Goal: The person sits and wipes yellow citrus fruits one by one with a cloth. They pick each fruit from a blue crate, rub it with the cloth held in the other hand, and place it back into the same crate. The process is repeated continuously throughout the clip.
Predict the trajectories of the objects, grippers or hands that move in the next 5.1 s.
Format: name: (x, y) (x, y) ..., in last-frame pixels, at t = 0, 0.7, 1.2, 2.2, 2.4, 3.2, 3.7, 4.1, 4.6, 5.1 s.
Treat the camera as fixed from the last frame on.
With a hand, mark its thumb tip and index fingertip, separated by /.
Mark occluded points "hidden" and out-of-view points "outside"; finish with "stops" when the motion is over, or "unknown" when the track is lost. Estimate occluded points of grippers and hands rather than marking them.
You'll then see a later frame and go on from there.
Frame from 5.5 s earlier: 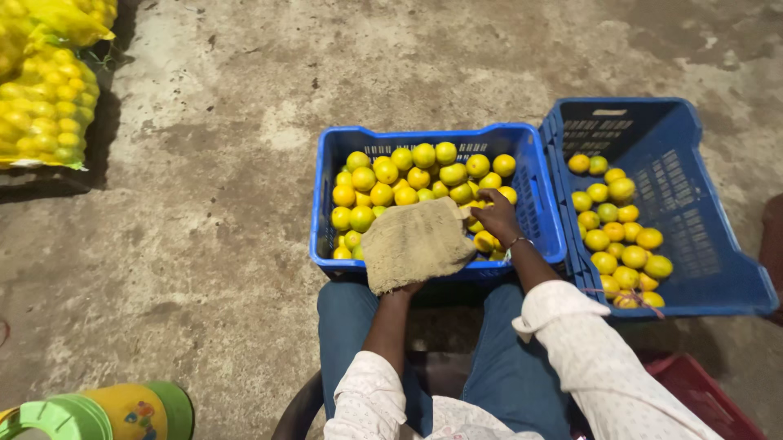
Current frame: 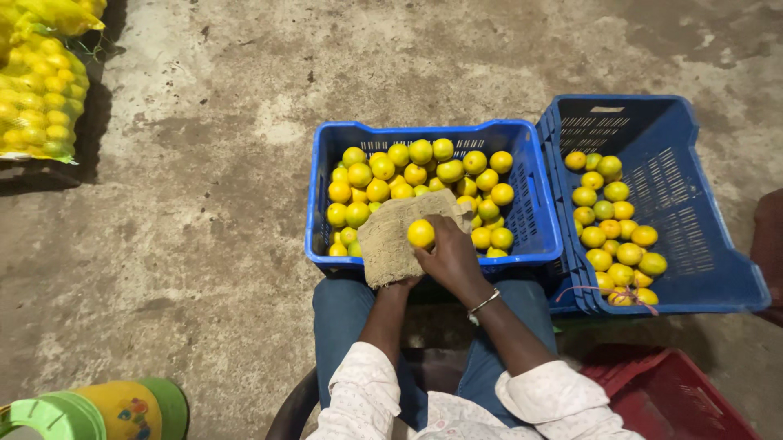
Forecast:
yellow citrus fruit: (421, 233) (416, 239) (416, 235) (425, 229) (426, 243) (414, 248) (421, 232) (411, 244) (424, 230) (422, 236)
left hand: (400, 228)/(412, 211) (402, 225)/(414, 209) (408, 227)/(415, 208) (440, 246)/(421, 212) (441, 246)/(420, 211) (434, 247)/(418, 214) (437, 248)/(419, 214) (435, 247)/(417, 214) (437, 247)/(418, 213) (428, 240)/(415, 210)
right hand: (411, 249)/(425, 218) (409, 254)/(420, 222) (410, 253)/(420, 222) (418, 252)/(425, 217) (416, 258)/(422, 224) (410, 263)/(410, 232) (412, 241)/(422, 215) (411, 259)/(411, 228) (417, 248)/(420, 215) (421, 253)/(418, 220)

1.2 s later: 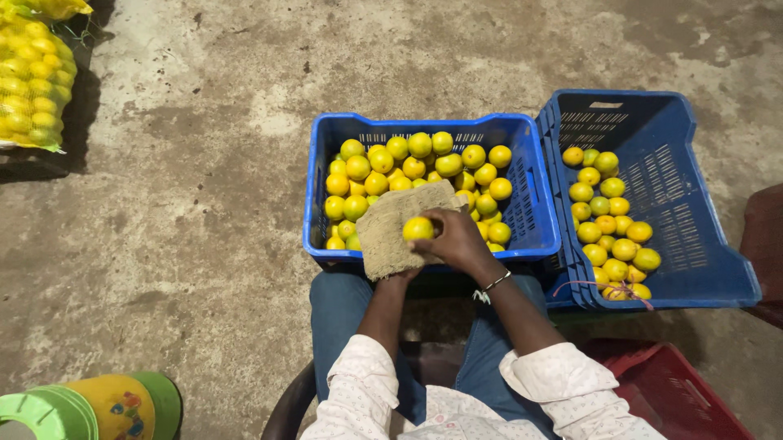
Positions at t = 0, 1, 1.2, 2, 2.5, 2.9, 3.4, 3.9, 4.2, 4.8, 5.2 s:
left hand: (409, 221)/(416, 203) (441, 241)/(422, 207) (442, 242)/(421, 206) (435, 242)/(419, 209) (437, 244)/(420, 209) (436, 243)/(418, 209) (438, 242)/(420, 208) (430, 235)/(416, 205) (428, 231)/(414, 203) (421, 227)/(414, 204) (418, 225)/(413, 203)

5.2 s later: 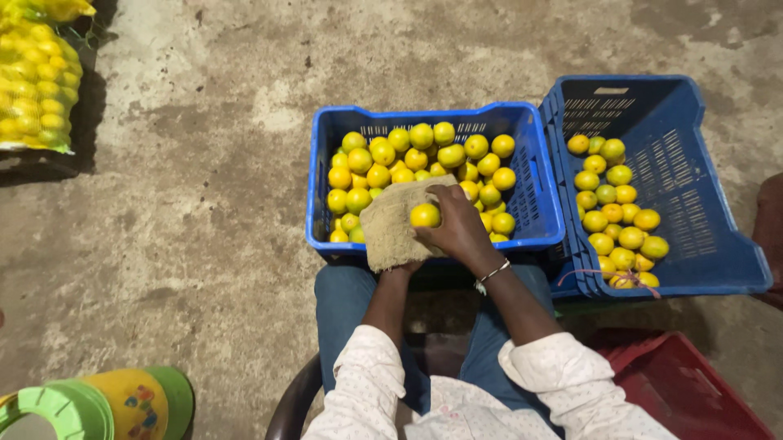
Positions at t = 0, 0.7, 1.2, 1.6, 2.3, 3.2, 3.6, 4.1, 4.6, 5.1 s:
yellow citrus fruit: (426, 216) (418, 220) (414, 224) (418, 212) (425, 210) (431, 212) (424, 212) (410, 226) (527, 195) (486, 221)
left hand: (418, 218)/(413, 196) (419, 220)/(417, 198) (395, 211)/(408, 196) (399, 212)/(411, 195) (411, 214)/(413, 196) (431, 226)/(417, 200) (425, 222)/(412, 196) (402, 215)/(408, 195) (387, 212)/(406, 195) (390, 213)/(409, 198)
right hand: (417, 233)/(428, 198) (412, 237)/(420, 206) (407, 236)/(421, 211) (408, 232)/(421, 199) (410, 223)/(422, 196) (414, 224)/(426, 194) (413, 230)/(421, 194) (406, 245)/(412, 208) (519, 199)/(526, 188) (481, 221)/(488, 205)

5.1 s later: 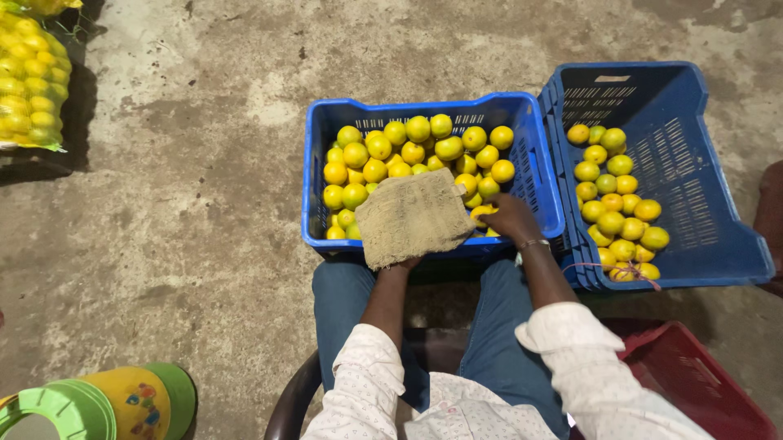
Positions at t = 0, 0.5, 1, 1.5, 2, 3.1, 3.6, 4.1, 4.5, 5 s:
yellow citrus fruit: hidden hidden hidden hidden hidden (421, 205) (417, 212) (411, 222) (419, 222) (414, 210)
right hand: (480, 215)/(488, 198) (449, 236)/(442, 226) (424, 213)/(420, 201) (428, 210)/(422, 207) (444, 192)/(443, 188) (409, 223)/(422, 192) (408, 230)/(420, 199) (404, 236)/(409, 206) (408, 233)/(419, 207) (402, 216)/(412, 195)

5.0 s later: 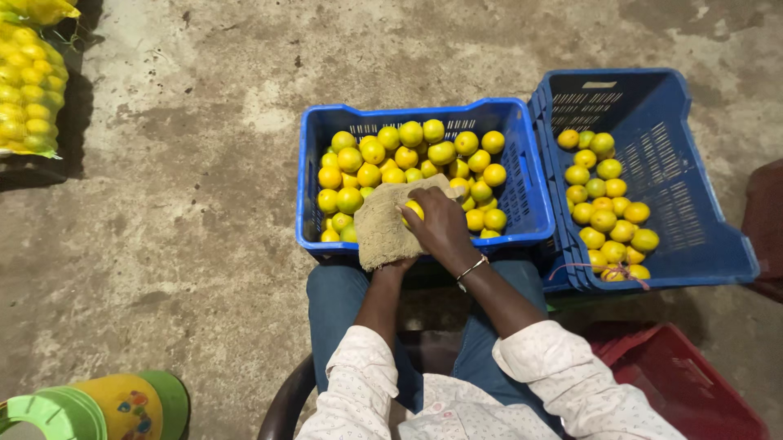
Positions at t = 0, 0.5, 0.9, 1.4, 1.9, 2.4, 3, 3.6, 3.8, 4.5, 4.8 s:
right hand: (401, 218)/(412, 198) (410, 228)/(421, 198) (399, 228)/(417, 202) (404, 237)/(410, 207) (409, 238)/(416, 204) (406, 228)/(416, 191) (403, 229)/(413, 210) (404, 221)/(417, 199) (397, 225)/(410, 206) (399, 222)/(409, 199) (403, 220)/(415, 192)

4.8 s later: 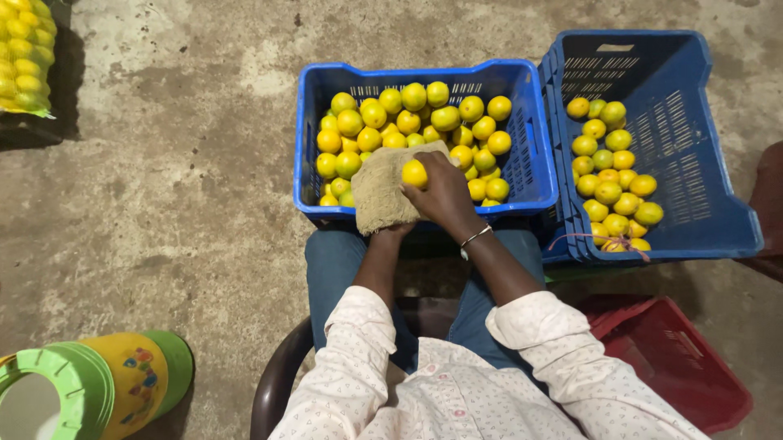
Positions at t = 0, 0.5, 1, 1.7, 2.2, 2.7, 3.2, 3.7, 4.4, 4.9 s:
yellow citrus fruit: (415, 174) (421, 176) (405, 189) (404, 192) (419, 175) (421, 177) (415, 185) (411, 193) (411, 196) (413, 188)
right hand: (401, 191)/(413, 162) (406, 190)/(423, 162) (395, 200)/(401, 170) (400, 197)/(408, 174) (401, 188)/(417, 161) (404, 193)/(422, 161) (402, 204)/(413, 169) (396, 200)/(414, 178) (405, 207)/(413, 177) (401, 202)/(414, 175)

